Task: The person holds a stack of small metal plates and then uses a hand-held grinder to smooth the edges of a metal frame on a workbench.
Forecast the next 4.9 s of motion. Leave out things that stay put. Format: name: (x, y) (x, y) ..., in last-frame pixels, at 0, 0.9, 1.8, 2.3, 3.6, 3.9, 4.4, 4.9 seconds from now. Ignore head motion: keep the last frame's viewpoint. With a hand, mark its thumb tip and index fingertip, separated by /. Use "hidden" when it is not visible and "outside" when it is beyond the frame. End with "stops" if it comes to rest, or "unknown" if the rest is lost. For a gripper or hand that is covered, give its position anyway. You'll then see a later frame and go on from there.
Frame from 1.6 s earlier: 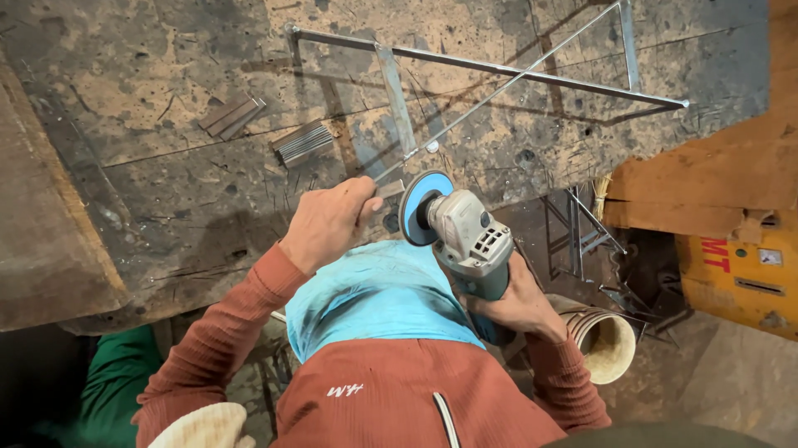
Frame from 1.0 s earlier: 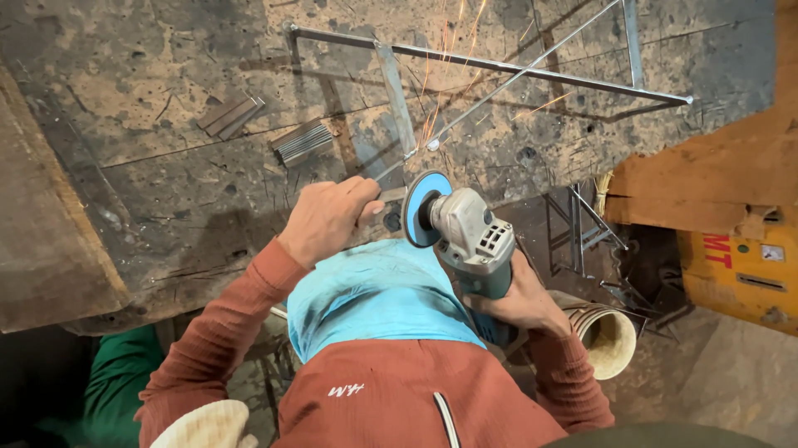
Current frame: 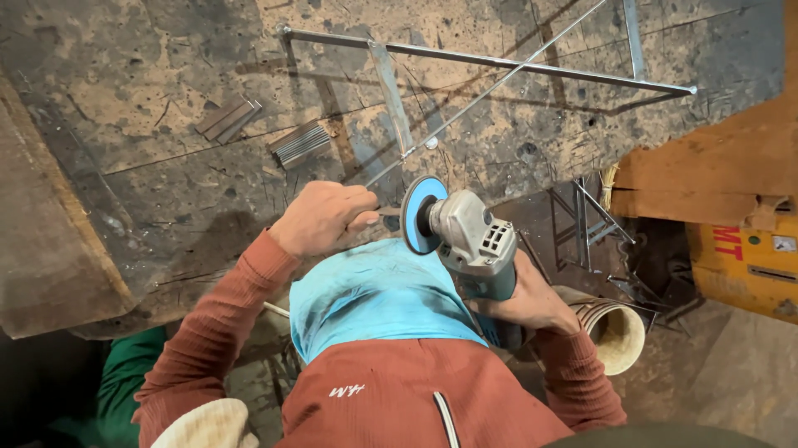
angle grinder with blue disc: (474, 243) (467, 241) (468, 240) (473, 240) (485, 236) stops
small metal plate: (385, 212) (378, 205) (386, 192) (388, 198) (359, 194) (357, 192) (258, 146) (235, 107)
left hand: (377, 217)/(361, 212) (373, 200)/(355, 215) (380, 202)/(372, 200) (377, 196)/(374, 222) (361, 202)/(368, 191) (362, 194)/(365, 186) (265, 136)/(266, 134) (252, 107)/(246, 91)
right hand: (474, 308)/(468, 249) (467, 297)/(470, 246) (468, 293)/(473, 244) (470, 296)/(478, 238) (476, 292)/(484, 258) stops

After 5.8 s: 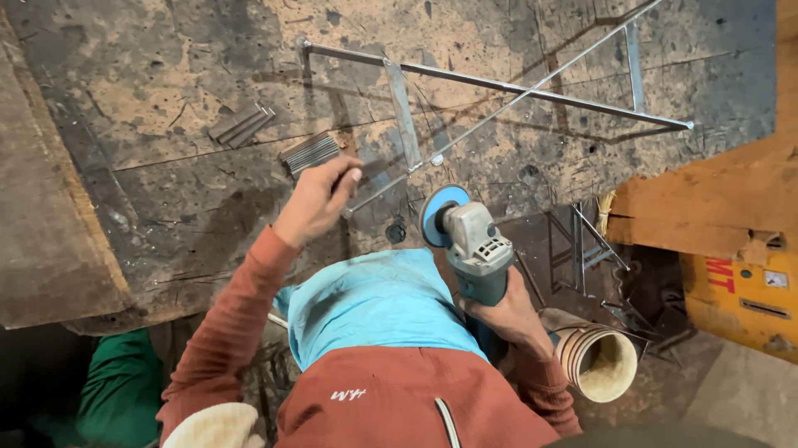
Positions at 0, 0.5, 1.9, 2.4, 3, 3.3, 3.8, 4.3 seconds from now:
small metal plate: (350, 178) (391, 202) (398, 209) (395, 207) (395, 204) (396, 217) stops
left hand: (356, 172)/(359, 166) (387, 204)/(384, 199) (390, 225)/(386, 211) (387, 217)/(382, 216) (382, 213)/(377, 217) (387, 223)/(380, 217) stops
right hand: (463, 303)/(476, 264) (457, 303)/(463, 256) (467, 311)/(480, 251) (464, 309)/(474, 259) (469, 312)/(474, 259) (475, 320)/(466, 263) (477, 323)/(470, 272) (474, 326)/(471, 269)

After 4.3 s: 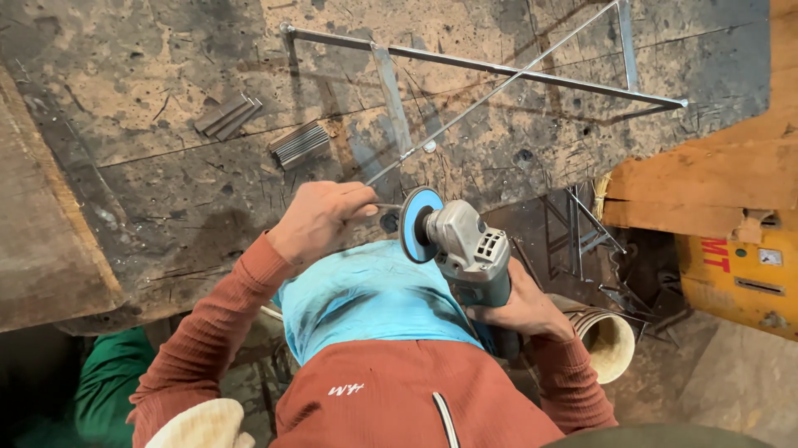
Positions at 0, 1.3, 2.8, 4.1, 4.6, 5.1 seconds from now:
small metal plate: (387, 205) (387, 212) (389, 200) (383, 200) (364, 194) (357, 190)
left hand: (378, 213)/(369, 208) (379, 216)/(369, 212) (370, 208)/(372, 195) (372, 209)/(375, 192) (361, 198)/(381, 176) (362, 199)/(371, 172)

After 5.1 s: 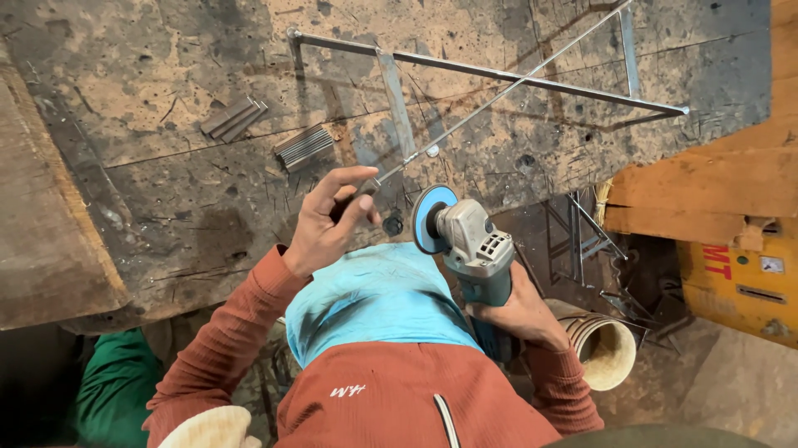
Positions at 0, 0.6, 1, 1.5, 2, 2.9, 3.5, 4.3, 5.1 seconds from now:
small metal plate: (362, 192) (347, 190) (350, 186) (360, 194) (389, 207) (389, 214) (264, 145) hidden hidden
left hand: (366, 201)/(375, 174) (353, 189)/(362, 167) (356, 192)/(360, 173) (366, 196)/(356, 183) (386, 221)/(383, 207) (382, 227)/(385, 210) (275, 148)/(274, 124) (306, 144)/(300, 133) (366, 189)/(367, 187)

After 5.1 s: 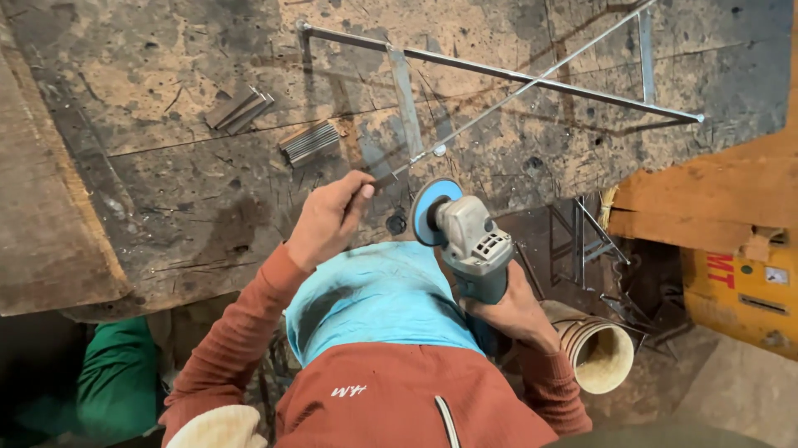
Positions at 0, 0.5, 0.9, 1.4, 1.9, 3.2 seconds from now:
angle grinder with blue disc: (473, 246) (472, 244) (477, 244) (474, 248) (477, 248) (490, 260)
small metal plate: (383, 182) (395, 200) (395, 198) (395, 200) (400, 203) (422, 207)
left hand: (370, 189)/(371, 186) (384, 209)/(385, 200) (378, 206)/(381, 199) (381, 204)/(381, 199) (389, 211)/(388, 207) (408, 207)/(402, 222)
right hand: (465, 302)/(468, 260) (464, 298)/(475, 246) (472, 306)/(476, 250) (472, 308)/(476, 255) (473, 307)/(482, 252) (475, 316)/(486, 270)

